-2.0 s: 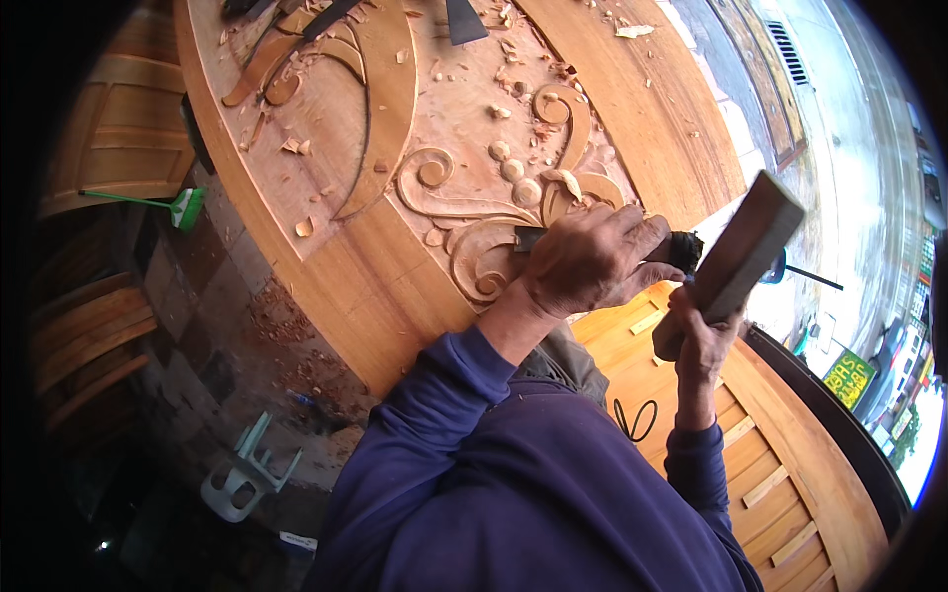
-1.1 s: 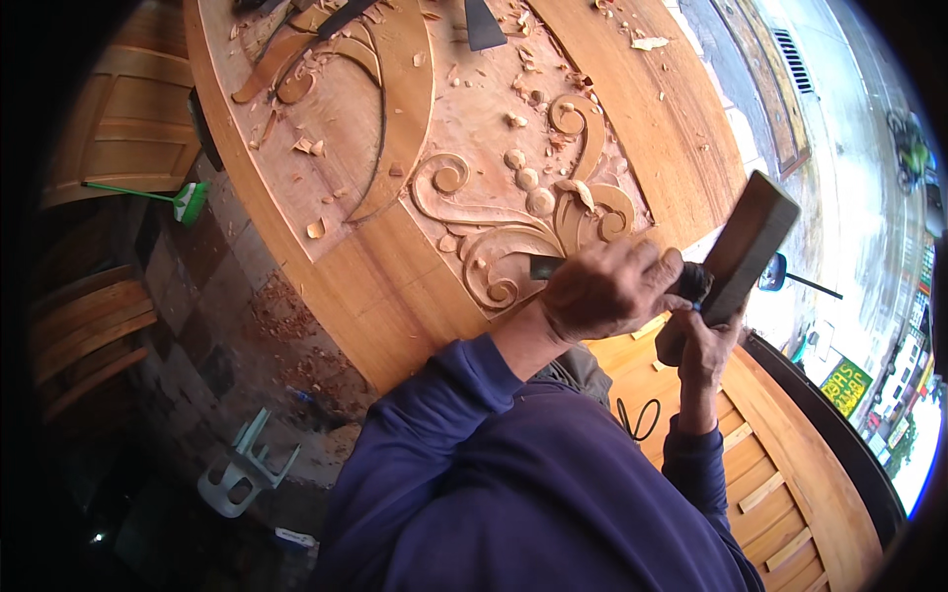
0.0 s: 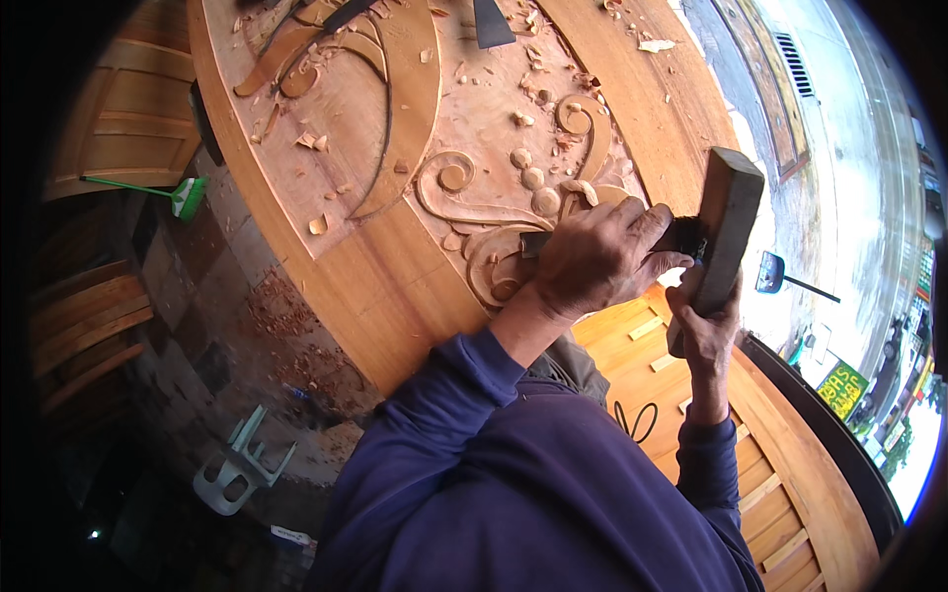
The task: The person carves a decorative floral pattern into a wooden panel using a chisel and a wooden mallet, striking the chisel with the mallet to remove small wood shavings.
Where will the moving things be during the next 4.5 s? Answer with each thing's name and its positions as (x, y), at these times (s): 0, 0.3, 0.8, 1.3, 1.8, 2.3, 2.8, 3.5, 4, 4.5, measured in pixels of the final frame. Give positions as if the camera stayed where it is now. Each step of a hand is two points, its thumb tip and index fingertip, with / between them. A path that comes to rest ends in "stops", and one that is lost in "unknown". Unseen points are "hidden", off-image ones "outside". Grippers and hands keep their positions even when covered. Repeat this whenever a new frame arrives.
dark wooden mallet: (721, 240) (725, 228) (689, 216) (753, 268) (721, 244) (736, 226) (724, 200) (633, 127) (660, 152) (660, 152)
wood-handled chisel with a frayed butt: (613, 240) (610, 235) (582, 237) (629, 261) (607, 246) (611, 237) (609, 279) (453, 380) (480, 367) (472, 342)
left hand: (681, 265)/(660, 214) (680, 258)/(658, 207) (658, 248)/(640, 197) (686, 290)/(677, 242) (674, 274)/(665, 231) (677, 260)/(661, 213) (673, 293)/(662, 237) (495, 386)/(469, 331) (516, 400)/(573, 384) (495, 393)/(480, 366)
right hand: (676, 294)/(717, 252) (682, 283)/(721, 241) (663, 283)/(699, 225) (702, 298)/(738, 274) (672, 297)/(721, 254) (685, 278)/(720, 239) (680, 260)/(722, 213) (650, 191)/(674, 135) (479, 436)/(499, 379) (442, 389)/(456, 362)

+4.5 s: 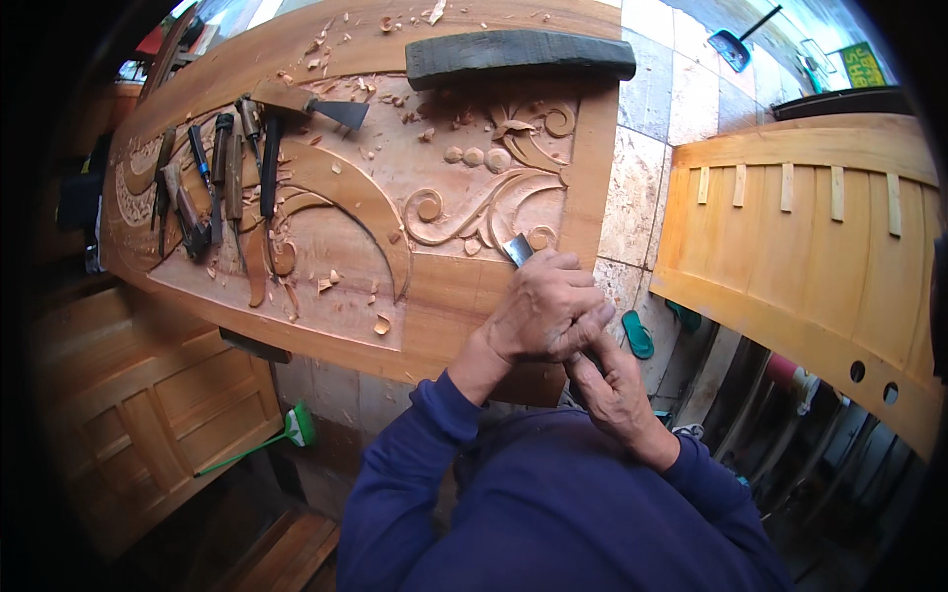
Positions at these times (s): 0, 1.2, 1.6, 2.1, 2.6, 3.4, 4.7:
wood-handled chisel with a frayed butt: (560, 303) (532, 280) (518, 306) (522, 297) (541, 300) (527, 281) (645, 342)
left hand: (610, 320)/(584, 315) (570, 311)/(540, 309) (556, 323)/(528, 324) (563, 321)/(533, 317) (573, 340)/(547, 327) (561, 315)/(532, 310) (480, 297)/(497, 271)
right hand: (574, 359)/(567, 331) (528, 333)/(528, 306) (513, 358)/(526, 322) (518, 352)/(526, 321) (531, 360)/(536, 334) (519, 340)/(528, 309) (638, 382)/(655, 341)

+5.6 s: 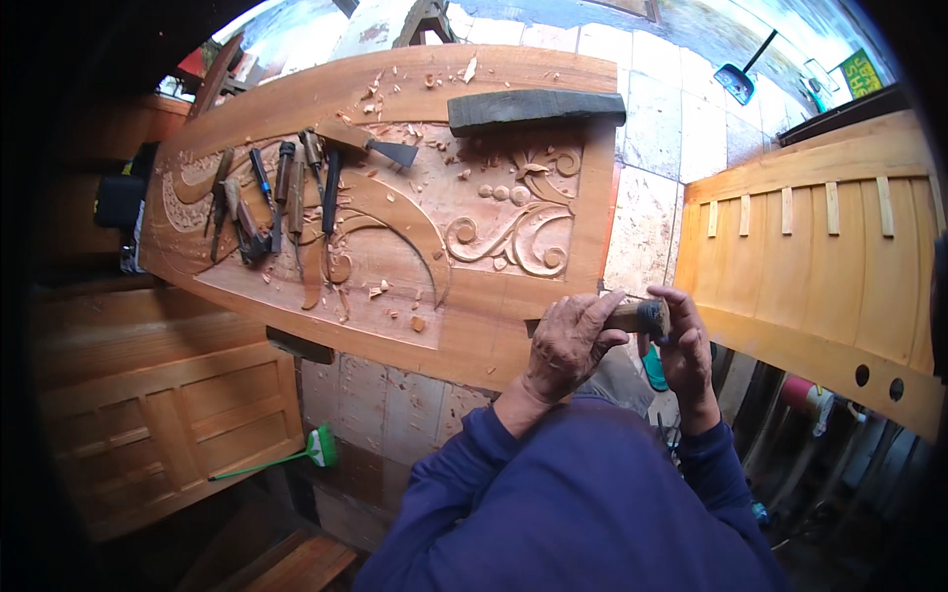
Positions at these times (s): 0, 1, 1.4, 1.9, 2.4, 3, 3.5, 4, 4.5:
dark wooden mallet: (536, 110) (682, 120) (616, 98) (546, 108) (489, 121) (469, 125) (451, 119) (457, 141) (525, 109)
wood-handled chisel with a frayed butt: (604, 320) (489, 188) (500, 186) (498, 190) (498, 193) (494, 195) (485, 200) (487, 209) (459, 275)
left hand: (623, 335)/(616, 292) (500, 182)/(491, 174) (514, 185)/(505, 171) (512, 186)/(500, 167) (513, 188)/(502, 176) (507, 186)/(499, 180) (498, 192)/(491, 189) (499, 194)/(493, 198) (475, 274)/(466, 250)
right hand: (683, 328)/(651, 288) (650, 160)/(672, 122) (570, 111)/(565, 49) (522, 98)/(525, 31) (555, 123)/(512, 71) (523, 129)/(467, 99) (517, 124)/(462, 90) (518, 139)/(458, 117) (538, 151)/(531, 93)

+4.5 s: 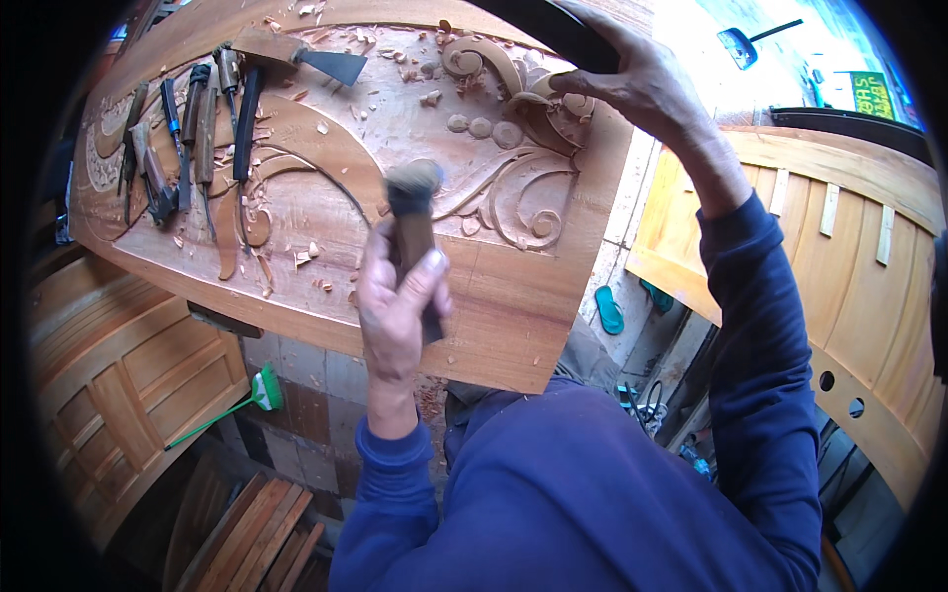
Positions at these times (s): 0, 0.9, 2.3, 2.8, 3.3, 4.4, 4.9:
dark wooden mallet: (541, 22) (564, 50) (564, 50) (564, 50) (564, 50) (550, 46) outside
wood-handled chisel with a frayed butt: (418, 249) (565, 313) (616, 255) (660, 309) (708, 298) (587, 302) (573, 266)
left hand: (441, 251)/(428, 211) (621, 304)/(607, 296) (609, 333)/(635, 262) (624, 304)/(639, 246) (582, 262)/(560, 207) (623, 306)/(604, 222) (614, 249)/(548, 204)
right hand: (548, 82)/(549, 3) (593, 363)/(584, 312) (596, 307)/(628, 255) (649, 335)/(673, 302) (710, 320)/(709, 295) (618, 120)/(622, 48) (702, 55)/(665, 14)

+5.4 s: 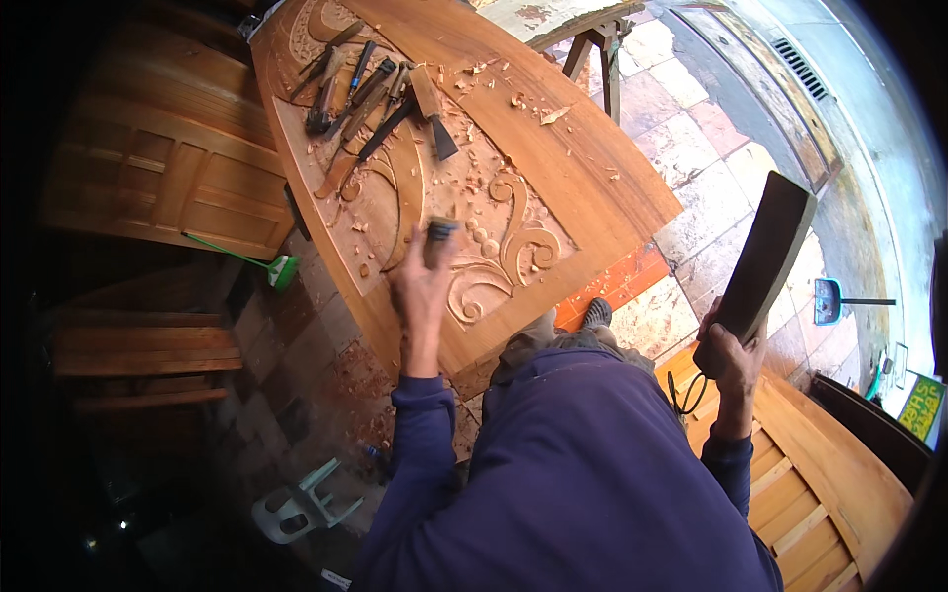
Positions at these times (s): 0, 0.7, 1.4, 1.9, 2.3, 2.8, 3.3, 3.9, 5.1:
dark wooden mallet: (760, 269) (709, 236) (735, 265) (730, 259) (749, 186) (650, 167) (759, 142) (680, 180) (732, 233)
wood-handled chisel with a frayed butt: (431, 259) (469, 229) (578, 183) (579, 185) (590, 190) (589, 200) (598, 208) (601, 214) (608, 282)
left hand: (455, 244)/(435, 229) (427, 198)/(471, 187) (599, 154)/(611, 157) (597, 155)/(612, 159) (602, 161)/(624, 169) (616, 170)/(633, 180) (638, 188)/(617, 157) (636, 195)/(624, 167) (647, 272)/(653, 246)
right hand: (717, 327)/(729, 293) (671, 307)/(696, 264) (681, 321)/(712, 297) (678, 318)/(713, 288) (695, 226)/(742, 194) (685, 231)/(686, 162) (720, 204)/(751, 166) (694, 239)/(706, 178) (690, 288)/(740, 242)

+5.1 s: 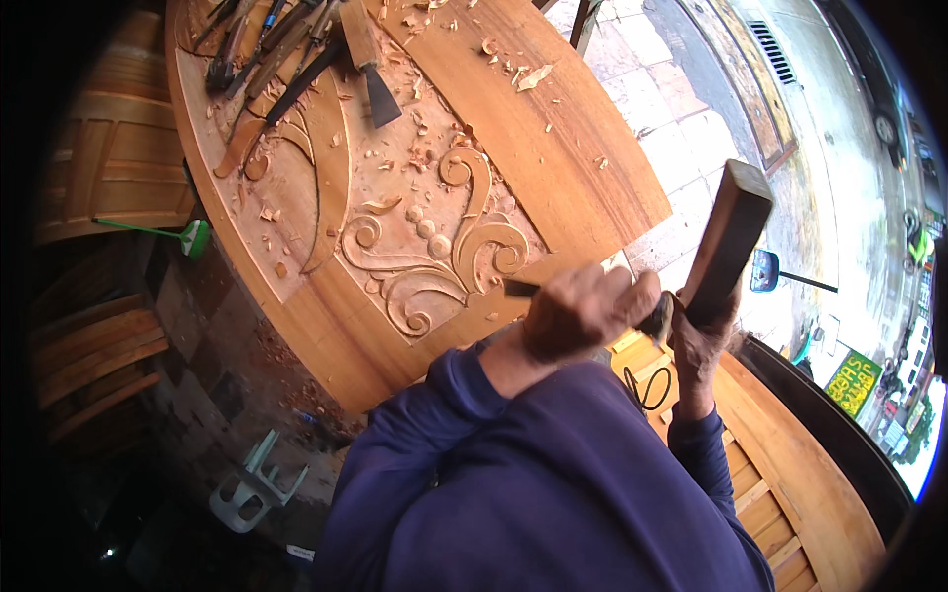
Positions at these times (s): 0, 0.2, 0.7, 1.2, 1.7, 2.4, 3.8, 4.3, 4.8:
dark wooden mallet: (724, 252) (744, 266) (756, 258) (740, 255) (716, 256) (745, 312) (648, 407) (531, 438) (615, 409)
wood-handled chisel with a frayed butt: (588, 302) (604, 300) (606, 257) (604, 254) (593, 264) (591, 280) (561, 328) (524, 337) (440, 312)
left hand: (633, 292)/(650, 270) (656, 310)/(670, 264) (655, 262)/(663, 224) (664, 253)/(657, 233) (649, 262)/(639, 248) (654, 287)/(637, 278) (595, 363)/(591, 349) (547, 390)/(541, 373) (488, 326)/(510, 268)
right hand: (667, 298)/(729, 259) (685, 307)/(729, 280) (700, 307)/(750, 273) (694, 298)/(745, 261) (677, 301)/(721, 269) (670, 328)/(723, 316) (604, 387)/(644, 389) (561, 421)/(579, 417) (572, 404)/(628, 423)

